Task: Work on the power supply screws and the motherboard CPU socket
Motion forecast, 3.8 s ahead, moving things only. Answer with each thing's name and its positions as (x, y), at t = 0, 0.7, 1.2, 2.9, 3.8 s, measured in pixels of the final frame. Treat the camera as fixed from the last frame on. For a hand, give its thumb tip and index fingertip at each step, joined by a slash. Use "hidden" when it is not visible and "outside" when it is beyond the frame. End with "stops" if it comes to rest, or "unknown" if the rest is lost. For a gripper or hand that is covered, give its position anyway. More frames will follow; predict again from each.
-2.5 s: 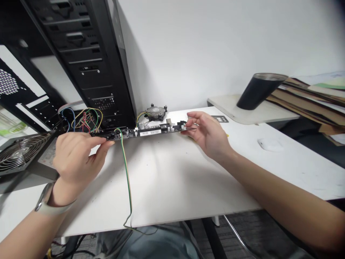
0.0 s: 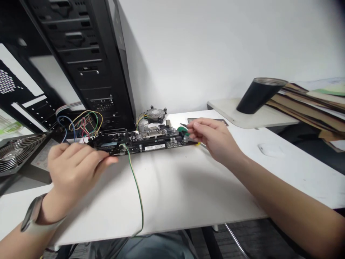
black motherboard with attached wires: (144, 141) (139, 153) (139, 153) hidden (139, 117)
left hand: (115, 153)/(103, 160) (126, 179)/(115, 189) (124, 182)/(121, 185) unknown
right hand: (185, 123)/(187, 129) (178, 149)/(176, 137) (181, 140)/(178, 130) (175, 155)/(166, 153) (172, 156)/(161, 141)

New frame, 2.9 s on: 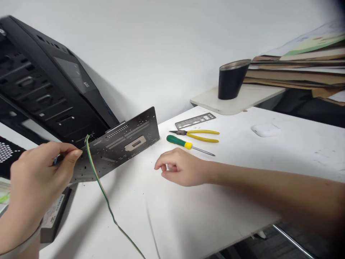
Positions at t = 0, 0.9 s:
right hand: (165, 172)/(156, 173) (164, 173)/(151, 159)

